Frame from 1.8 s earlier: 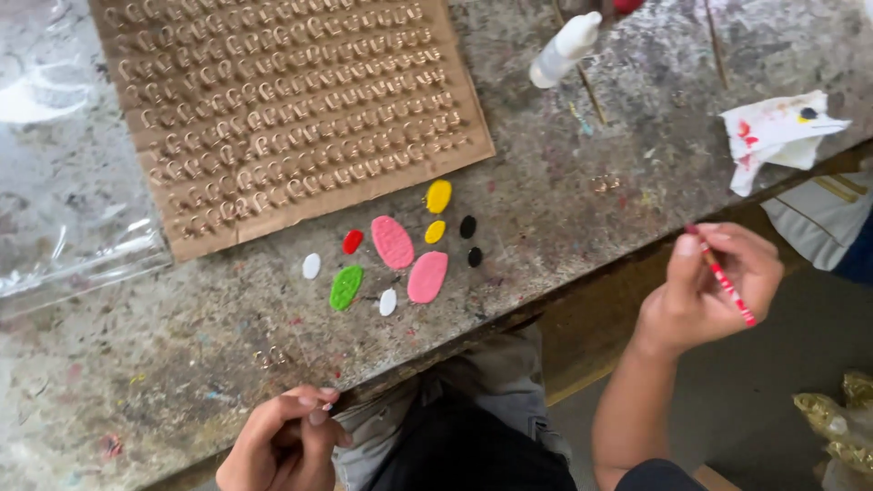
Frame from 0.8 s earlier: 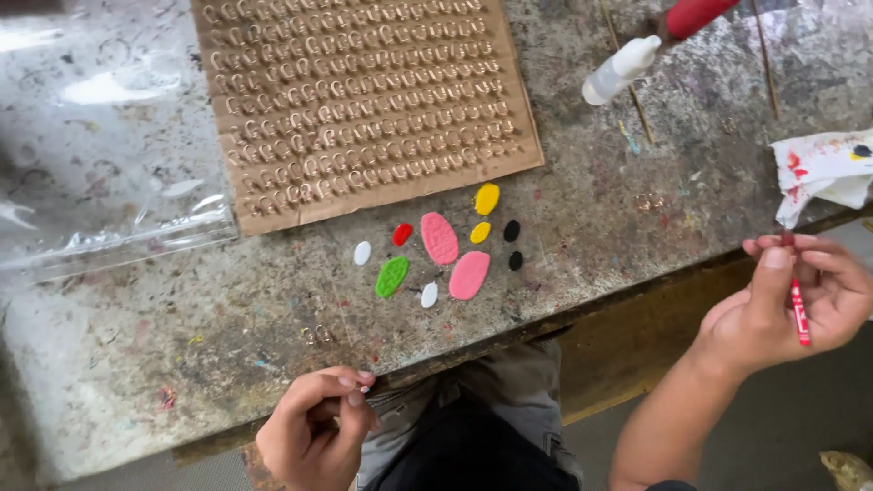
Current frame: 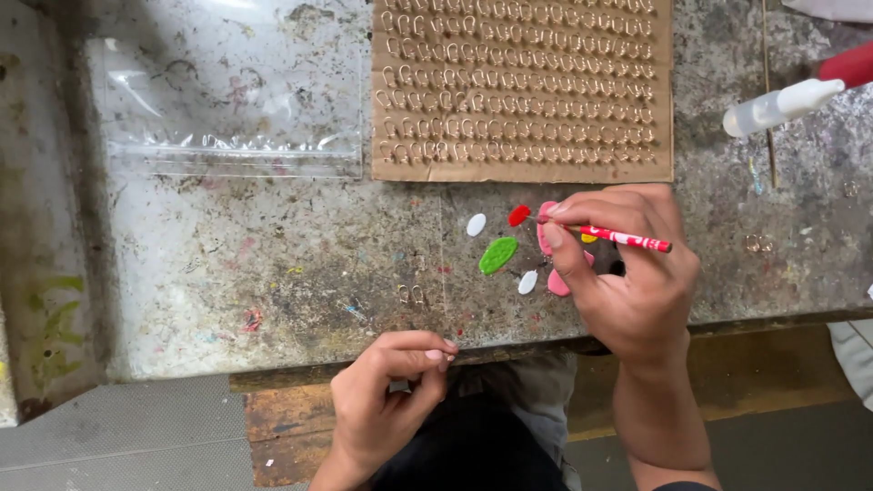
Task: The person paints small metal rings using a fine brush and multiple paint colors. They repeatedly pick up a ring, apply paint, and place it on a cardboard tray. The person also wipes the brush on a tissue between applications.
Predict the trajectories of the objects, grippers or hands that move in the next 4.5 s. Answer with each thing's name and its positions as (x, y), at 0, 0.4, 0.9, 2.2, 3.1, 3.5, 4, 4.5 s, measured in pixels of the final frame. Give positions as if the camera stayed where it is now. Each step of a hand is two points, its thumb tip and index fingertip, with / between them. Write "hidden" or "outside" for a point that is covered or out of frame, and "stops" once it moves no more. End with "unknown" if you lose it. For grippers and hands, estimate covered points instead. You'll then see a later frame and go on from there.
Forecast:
red fine paintbrush: (610, 235) (592, 232) (556, 366) (526, 382) stops
left hand: (443, 361)/(433, 367) (441, 361)/(426, 369) (433, 358)/(422, 362) stops
right hand: (552, 221)/(561, 216) (534, 220)/(547, 216) (494, 354)/(505, 353) (466, 363)/(476, 360) stops

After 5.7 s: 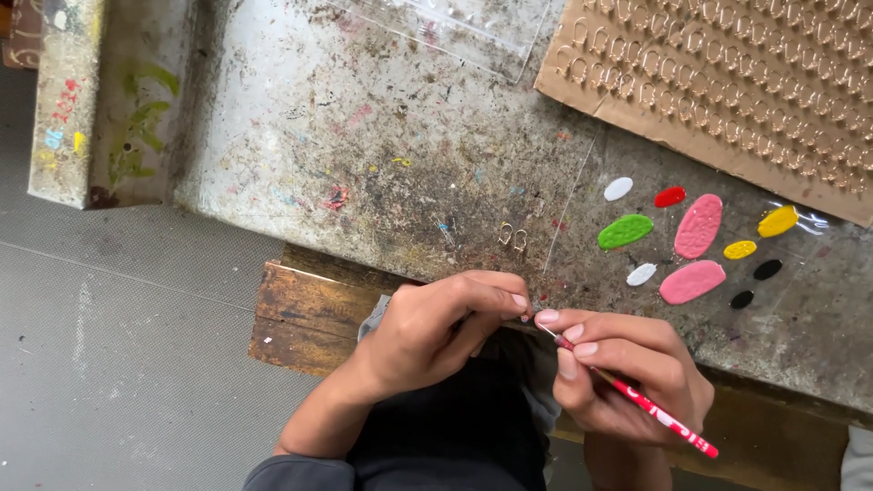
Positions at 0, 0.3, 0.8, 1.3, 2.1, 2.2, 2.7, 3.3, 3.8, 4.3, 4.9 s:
red fine paintbrush: (633, 394) (631, 399) (653, 420) (855, 468) (803, 444) (803, 440) (803, 441) (794, 437) (786, 427) (838, 461) outside
small metal ring: (527, 316) (527, 320) (535, 323) (556, 354) (592, 108) (597, 77) outside hidden hidden hidden hidden
small metal ring: (505, 233) (505, 233) (505, 233) (505, 233) (505, 233) (505, 233) (505, 233) (505, 233) (505, 233) (512, 232) (518, 276)
left hand: (501, 313)/(514, 305) (501, 313)/(516, 307) (515, 316)/(523, 311) (531, 344)/(537, 348) outside outside outside outside (513, 235)/(525, 225) (520, 233)/(513, 233) (527, 357)/(520, 363)
right hand: (569, 351)/(587, 351) (566, 355)/(584, 355) (592, 365)/(610, 373) (787, 398)/(811, 407) (759, 379)/(778, 386) (760, 379)/(778, 387) (761, 380)/(776, 385) (753, 377)/(771, 385) (747, 367)/(769, 379) (813, 392)/(831, 412) outside

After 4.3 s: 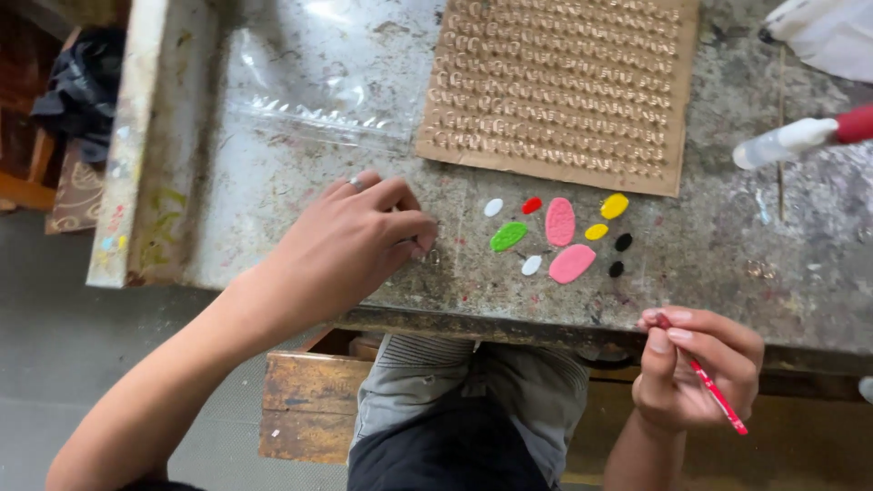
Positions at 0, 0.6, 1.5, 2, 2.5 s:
red fine paintbrush: (703, 375) outside (754, 350) (695, 299) (710, 311)
small metal ring: (423, 254) (435, 285) (454, 332) (451, 327) (451, 321)
left hand: (421, 249)/(417, 250) (432, 328)/(431, 336) (451, 327)/(448, 331) (445, 315)/(443, 316) (441, 310)/(442, 309)
right hand: (669, 326)/(688, 338) outside (706, 299)/(723, 296) (644, 270)/(652, 276) (655, 284)/(671, 288)

